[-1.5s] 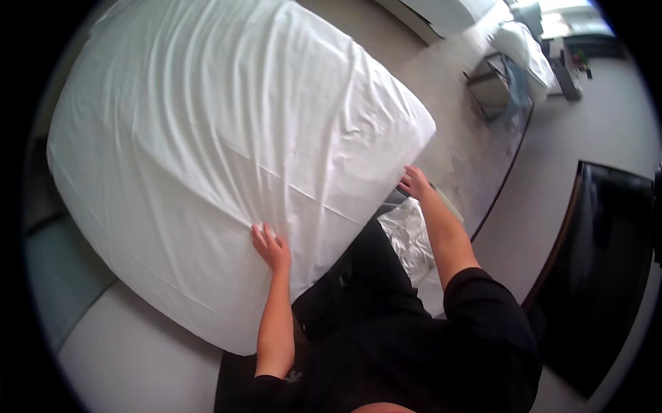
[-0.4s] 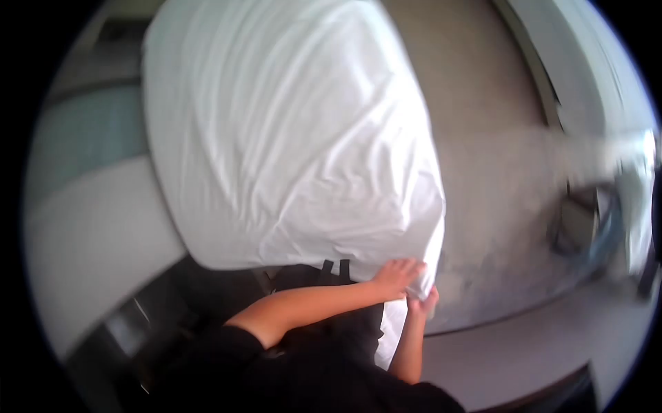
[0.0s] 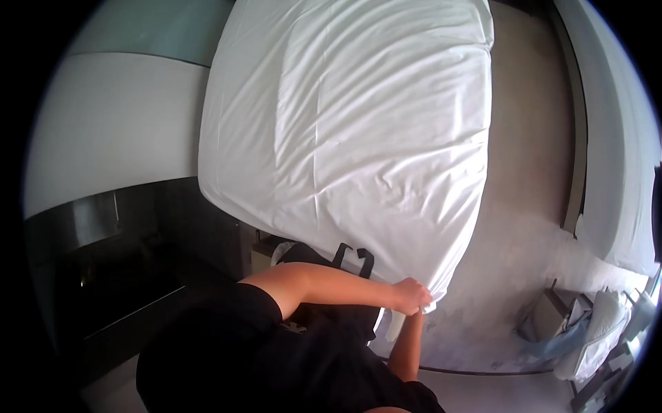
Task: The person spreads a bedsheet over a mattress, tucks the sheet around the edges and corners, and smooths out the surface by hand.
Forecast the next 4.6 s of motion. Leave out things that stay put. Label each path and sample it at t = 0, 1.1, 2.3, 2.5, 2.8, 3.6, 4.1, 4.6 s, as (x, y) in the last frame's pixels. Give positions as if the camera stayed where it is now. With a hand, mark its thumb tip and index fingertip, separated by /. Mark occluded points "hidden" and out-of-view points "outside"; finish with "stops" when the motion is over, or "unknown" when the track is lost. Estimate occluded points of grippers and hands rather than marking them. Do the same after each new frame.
white bedsheet: (352, 129) (350, 115) (345, 74) stops
left hand: (416, 304)/(422, 301) (396, 312)/(401, 310) (350, 243)/(350, 244) (375, 262)/(375, 260) (449, 283)/(445, 278) (498, 268)/(496, 273) (538, 46)/(538, 52) (525, 34)/(522, 37)
right hand: (420, 295)/(419, 281) (431, 298)/(425, 292) (469, 310)/(468, 308) (507, 311)/(504, 308) (554, 312)/(552, 313) (619, 169)/(616, 174) (624, 160)/(624, 164) (568, 25)/(569, 28)

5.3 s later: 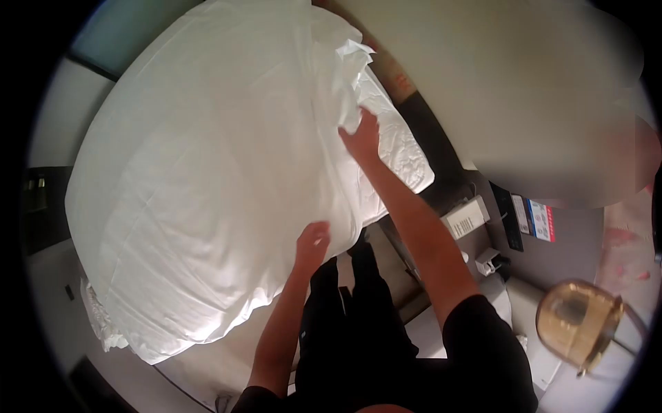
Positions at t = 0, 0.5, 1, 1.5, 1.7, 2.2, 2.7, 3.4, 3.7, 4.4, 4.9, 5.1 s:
white bedsheet: (222, 165) (278, 145) (294, 141) (282, 154) (295, 154) (296, 155) (300, 161) (296, 153) (299, 153) (284, 146) (254, 150) (249, 157)
left hand: (327, 236)/(324, 227) (390, 183)/(391, 167) (404, 226)/(405, 223) (368, 221)/(372, 226) (374, 226)/(377, 233) (394, 245)/(394, 252) (396, 263)/(396, 269) (370, 213)/(374, 215) (377, 206)/(382, 209) (363, 233)/(364, 234) (352, 242)/(357, 249) (355, 251)/(359, 257)
right hand: (344, 133)/(360, 112) (448, 174)/(446, 175) (432, 169)/(438, 168) (442, 196)/(439, 196) (434, 177)/(432, 179) (422, 179)/(418, 177) (440, 203)/(439, 203) (442, 189)/(442, 193) (439, 191)/(443, 193) (422, 190)/(418, 189) (415, 205)/(413, 204) (420, 209)/(416, 210)

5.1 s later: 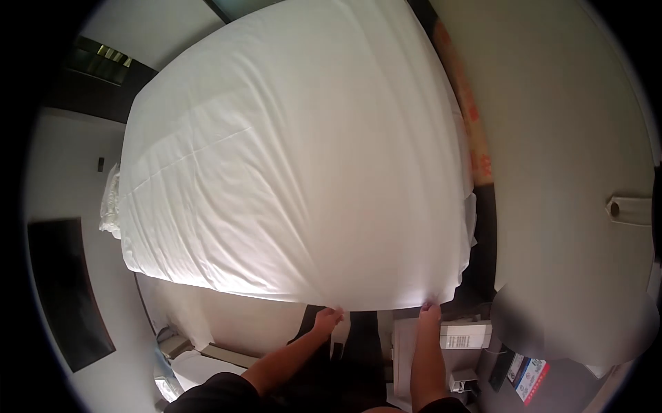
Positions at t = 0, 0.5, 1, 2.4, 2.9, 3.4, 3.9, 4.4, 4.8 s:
white bedsheet: (300, 165) (269, 172) (214, 196) (194, 191) (168, 212) (148, 219) (156, 210) (138, 220) (139, 212)
left hand: (340, 309)/(341, 316) (326, 305)/(327, 309) (190, 295)/(197, 297) (175, 292)/(180, 294) (150, 271)/(155, 277) (140, 279)/(144, 284) (131, 274)/(136, 277) (125, 270)/(128, 272) (127, 267)/(129, 270)
right hand: (432, 300)/(428, 299) (427, 298)/(420, 296) (267, 289)/(266, 292) (248, 302)/(247, 304) (174, 279)/(175, 284) (159, 285)/(161, 289) (162, 278)/(162, 281) (158, 291)/(160, 291) (151, 303)/(154, 302)

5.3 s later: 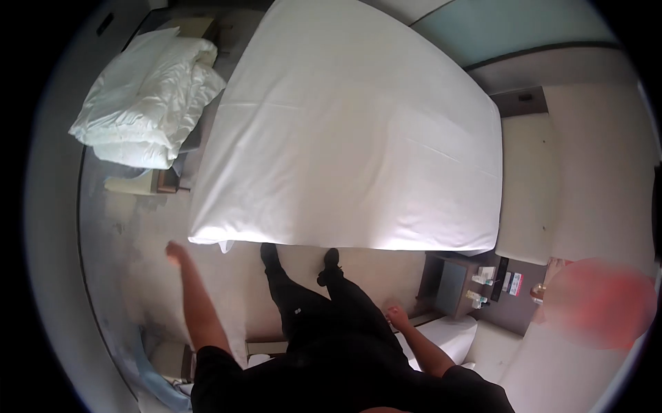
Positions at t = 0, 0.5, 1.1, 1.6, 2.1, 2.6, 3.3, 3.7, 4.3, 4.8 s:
white bedsheet: (352, 139) (352, 139) (352, 139) (352, 139) (352, 139) (480, 187) (481, 187) (482, 188) (469, 182) (464, 182)
left hand: (173, 244)/(174, 246) (284, 296)/(284, 294) (358, 304)/(353, 302) (425, 273)/(424, 275) (471, 253)/(469, 254) (475, 243)/(473, 247) (476, 246)/(476, 250) (478, 248)/(477, 251) (468, 244)/(465, 246) (451, 241)/(451, 245)
right hand: (388, 313)/(388, 311) (397, 322)/(392, 323) (410, 343)/(407, 342) (442, 315)/(439, 314) (492, 253)/(493, 251) (499, 233)/(498, 234) (500, 233)/(499, 235) (499, 237)/(498, 240) (494, 246)/(492, 251) (472, 243)/(472, 247)

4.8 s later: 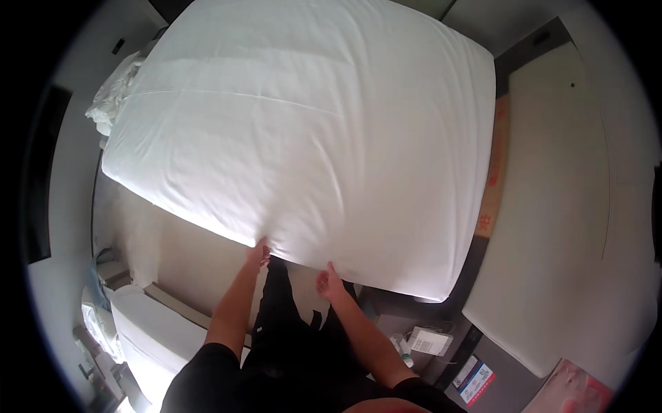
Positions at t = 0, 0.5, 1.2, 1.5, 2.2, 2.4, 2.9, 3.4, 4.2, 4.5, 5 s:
white bedsheet: (310, 139) (266, 120) (281, 138) (283, 144) (280, 139) (278, 132) (255, 151) (212, 129) (212, 115) (204, 128) (175, 127)
left hand: (269, 241)/(270, 248) (257, 244)/(257, 249) (251, 237)/(254, 243) (245, 240)/(249, 248) (240, 245)/(244, 253) (236, 251)/(239, 256) (188, 246)/(194, 251) (177, 201)/(179, 209) (155, 194)/(155, 203) (149, 198)/(150, 206) (126, 179)/(127, 187)
right hand: (330, 264)/(326, 272) (319, 266)/(313, 270) (316, 259)/(312, 265) (316, 266)/(314, 275) (310, 276)/(306, 284) (300, 260)/(296, 264) (257, 249)/(254, 253) (221, 226)/(217, 233) (193, 213)/(189, 218) (194, 222)/(195, 228) (152, 201)/(151, 211)

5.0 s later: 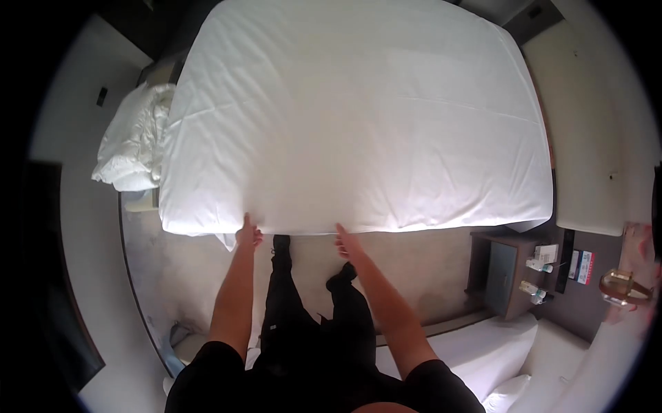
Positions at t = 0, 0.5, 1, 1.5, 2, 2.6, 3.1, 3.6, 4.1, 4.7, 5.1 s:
white bedsheet: (346, 124) (275, 114) (291, 106) (283, 114) (297, 118) (365, 117) stops
left hand: (250, 217)/(256, 227) (227, 217)/(230, 225) (209, 219)/(213, 229) (198, 230)/(204, 236) (176, 221)/(181, 231) (226, 189)/(219, 169) (228, 230)/(230, 208) (261, 258)/(267, 255) (344, 240)/(348, 237) (489, 188)/(489, 178) (516, 138)/(514, 126)
right hand: (339, 223)/(338, 236) (306, 220)/(304, 228) (295, 222)/(296, 231) (288, 236)/(288, 243) (297, 222)/(298, 230) (322, 168)/(333, 152) (337, 289)/(341, 284) (375, 361)/(374, 361) (468, 334)/(467, 331) (523, 242)/(521, 242) (542, 158)/(544, 150)

